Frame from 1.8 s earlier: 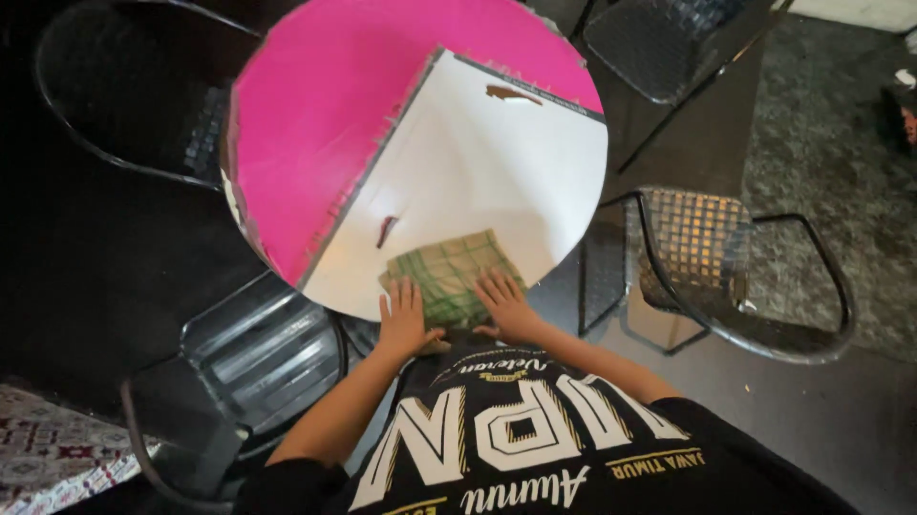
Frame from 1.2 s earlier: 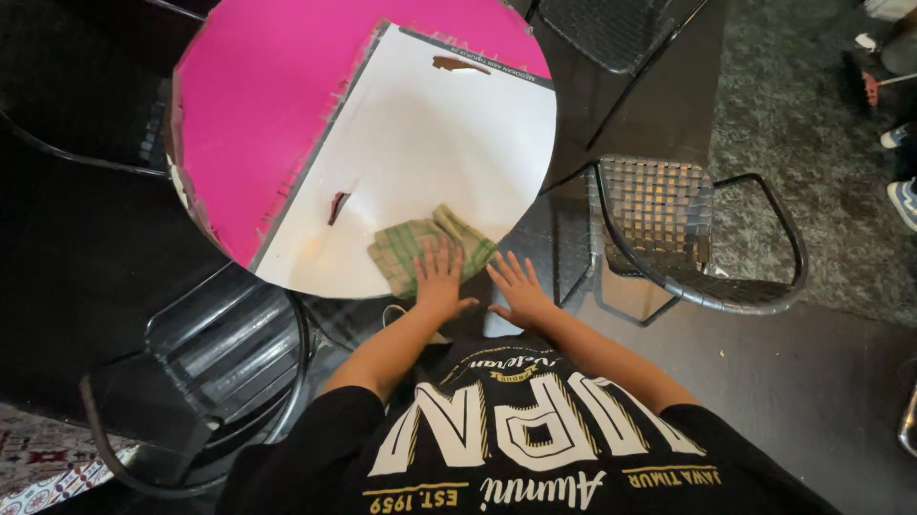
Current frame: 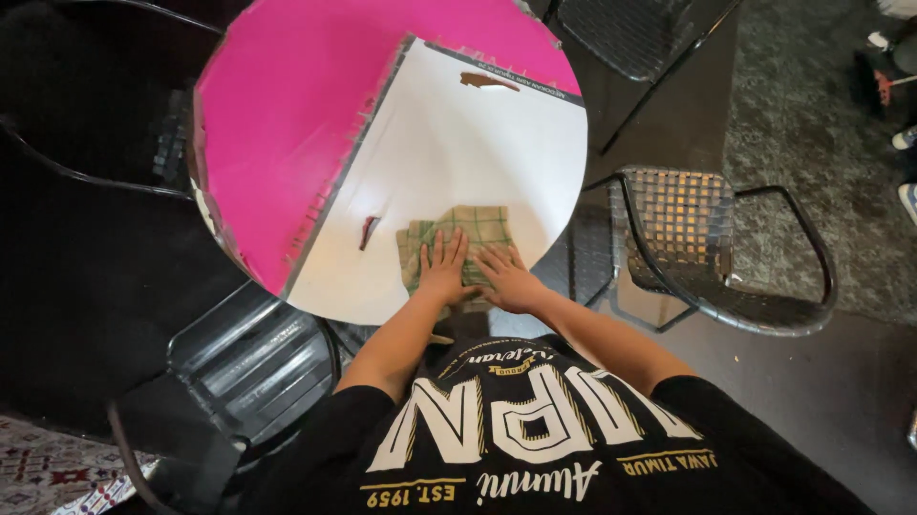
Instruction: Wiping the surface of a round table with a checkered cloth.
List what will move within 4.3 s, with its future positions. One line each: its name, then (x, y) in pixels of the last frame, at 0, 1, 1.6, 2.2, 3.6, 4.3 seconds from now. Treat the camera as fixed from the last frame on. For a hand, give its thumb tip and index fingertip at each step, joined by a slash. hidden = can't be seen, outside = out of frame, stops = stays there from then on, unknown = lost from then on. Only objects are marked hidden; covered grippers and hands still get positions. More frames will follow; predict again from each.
green checkered cloth: (456, 252) (439, 221) (431, 203) (500, 221) (494, 234) (428, 209)
left hand: (480, 291)/(465, 236) (462, 260)/(446, 206) (466, 235)/(447, 184) (509, 274)/(524, 218) (509, 283)/(518, 231) (445, 211)/(437, 181)
right hand: (481, 292)/(474, 259) (461, 269)/(462, 232) (468, 243)/(465, 209) (504, 287)/(516, 244) (499, 304)/(511, 252) (451, 225)/(454, 196)

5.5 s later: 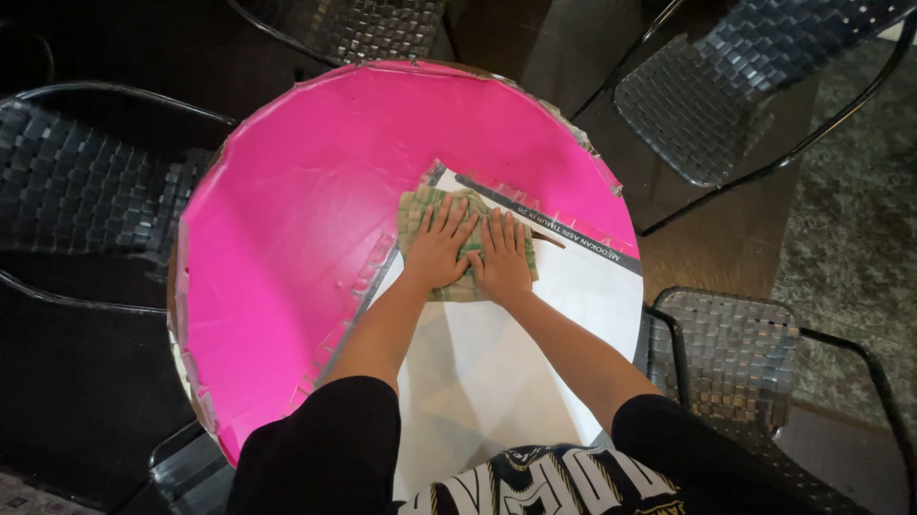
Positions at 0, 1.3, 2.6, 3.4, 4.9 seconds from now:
green checkered cloth: (464, 245) (562, 341) (588, 285) (587, 332) (395, 473)
left hand: (475, 255)/(477, 215) (573, 364)/(581, 321) (595, 285)/(591, 251) (590, 331)/(595, 293) (401, 484)/(377, 455)
right hand: (469, 254)/(483, 221) (559, 366)/(588, 337) (600, 285)/(616, 259) (594, 333)/(618, 308) (451, 484)/(417, 459)

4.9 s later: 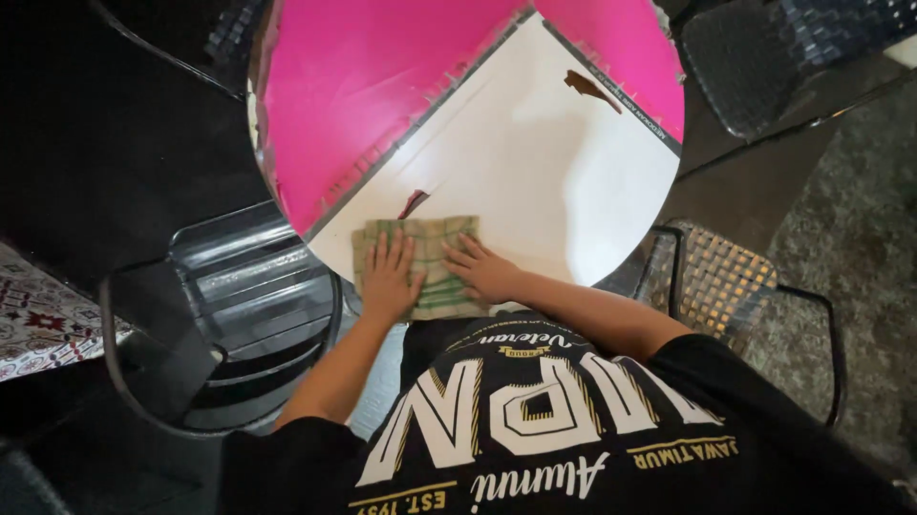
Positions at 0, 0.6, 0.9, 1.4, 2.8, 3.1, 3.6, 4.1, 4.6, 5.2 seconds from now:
green checkered cloth: (420, 266) (437, 287) (540, 292) (753, 288) (685, 338) (690, 307) (734, 229) (688, 203) (669, 210) (635, 282)
round pink and white table: (464, 126) (464, 126) (464, 126) (464, 126) (464, 126) (464, 126) (464, 126) (464, 126) (466, 107) (475, 116)
left hand: (425, 275)/(412, 238) (455, 285)/(434, 241) (493, 288)/(478, 241) (562, 287)/(550, 231) (526, 315)/(505, 251) (526, 302)/(503, 237) (546, 275)/(531, 224) (444, 259)/(378, 260) (404, 254)/(421, 283) (384, 261)/(405, 284)
right hand: (465, 295)/(441, 263) (489, 310)/(465, 270) (519, 325)/(505, 276) (575, 304)/(576, 263) (533, 317)/(531, 269) (535, 296)/(536, 252) (562, 229)/(575, 190) (533, 227)/(557, 186) (549, 246)/(580, 197) (535, 269)/(580, 227)

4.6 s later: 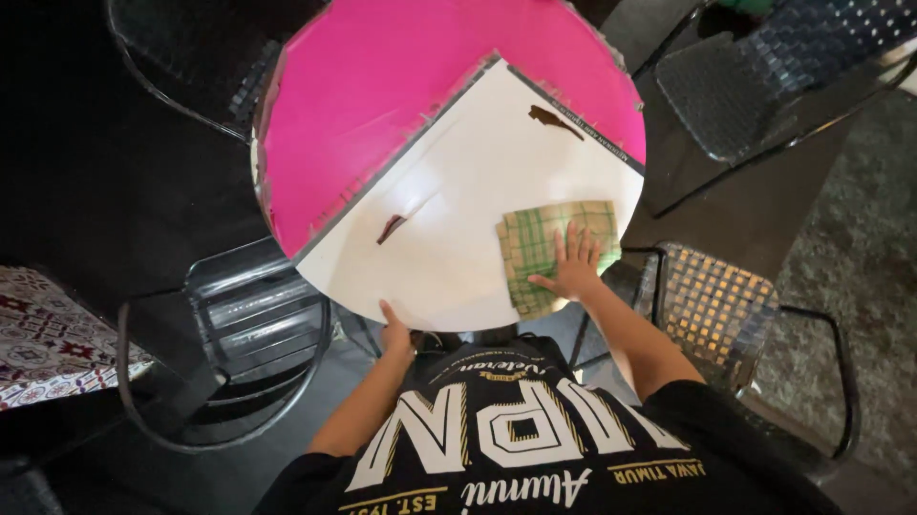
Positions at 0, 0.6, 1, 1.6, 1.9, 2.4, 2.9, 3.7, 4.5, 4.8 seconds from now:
green checkered cloth: (557, 256) (494, 324) (484, 329) (490, 312) (490, 312) (490, 312) (490, 312) (440, 343) (445, 281) (434, 311)
round pink and white table: (449, 153) (449, 166) (438, 169) (434, 168) (426, 166) (437, 180) (458, 188) (443, 178) stops
left hand: (387, 294)/(408, 320) (369, 300)/(393, 322) (331, 298)/(347, 323) (308, 283)/(318, 305) (300, 285)/(311, 302) (276, 270)/(285, 294) (298, 235)/(286, 259) (446, 318)/(440, 307) (466, 301)/(465, 261) (462, 357)/(460, 308)
right hand: (530, 281)/(558, 233) (515, 303)/(555, 261) (512, 304)/(547, 281) (598, 264)/(577, 282) (588, 262)/(571, 283) (573, 309)/(556, 330) (557, 352)/(539, 355) (514, 339)/(517, 321) (468, 298)/(486, 266) (460, 361)/(479, 315)

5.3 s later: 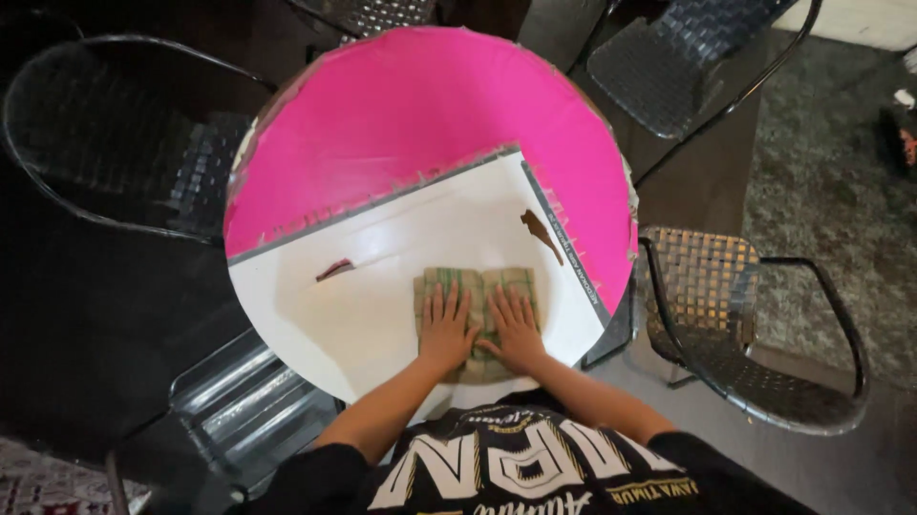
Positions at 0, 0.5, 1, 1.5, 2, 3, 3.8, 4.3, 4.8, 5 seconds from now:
green checkered cloth: (477, 320) (479, 221) (474, 271) (454, 340) (426, 258) (448, 225) (533, 329) (577, 296) (521, 342) (477, 363)
left hand: (479, 328)/(468, 290) (481, 257)/(463, 221) (479, 304)/(464, 271) (478, 370)/(459, 333) (452, 306)/(432, 272) (469, 281)/(449, 245) (519, 357)/(508, 315) (543, 324)/(538, 280) (508, 356)/(500, 315) (488, 367)/(475, 325)
right hand: (475, 347)/(488, 298) (473, 278)/(484, 228) (473, 327)/(487, 275) (472, 390)/(474, 333) (449, 329)/(449, 273) (465, 302)/(472, 252) (509, 373)/(525, 321) (532, 338)/(556, 291) (499, 371)/(518, 316) (482, 382)/(491, 324)

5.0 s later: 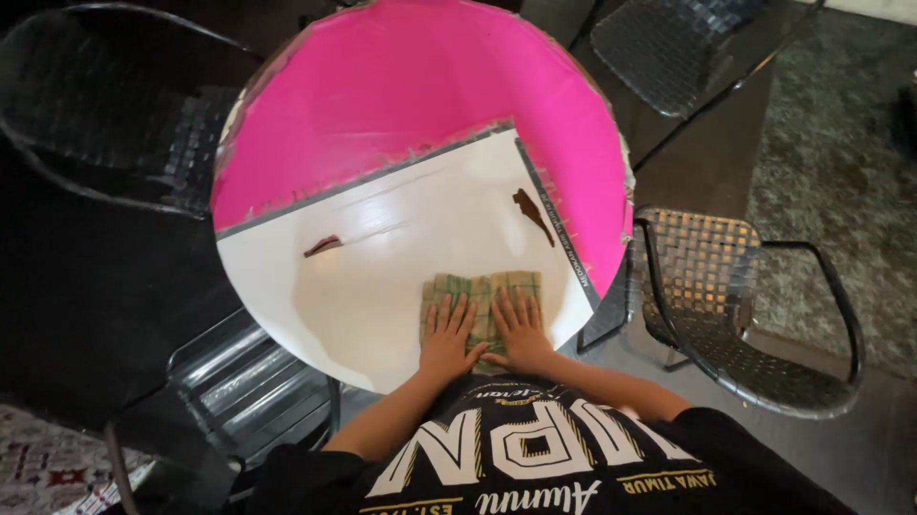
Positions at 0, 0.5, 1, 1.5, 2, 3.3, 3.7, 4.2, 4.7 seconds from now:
green checkered cloth: (480, 319) (438, 337) (457, 308) (461, 249) (456, 197) (491, 323) (520, 310) (524, 308) (453, 293)
left hand: (488, 345)/(475, 303) (456, 367)/(431, 325) (472, 330)/(445, 286) (473, 267)/(452, 225) (466, 211)/(444, 169) (503, 351)/(486, 308) (528, 333)/(514, 288) (527, 331)/(516, 286) (468, 310)/(440, 271)
right hand: (482, 361)/(491, 303) (457, 379)/(442, 324) (467, 345)/(466, 288) (469, 277)/(468, 224) (458, 222)/(469, 172) (493, 370)/(501, 310) (519, 348)/(536, 294) (517, 345)/(538, 288) (465, 326)/(463, 266)

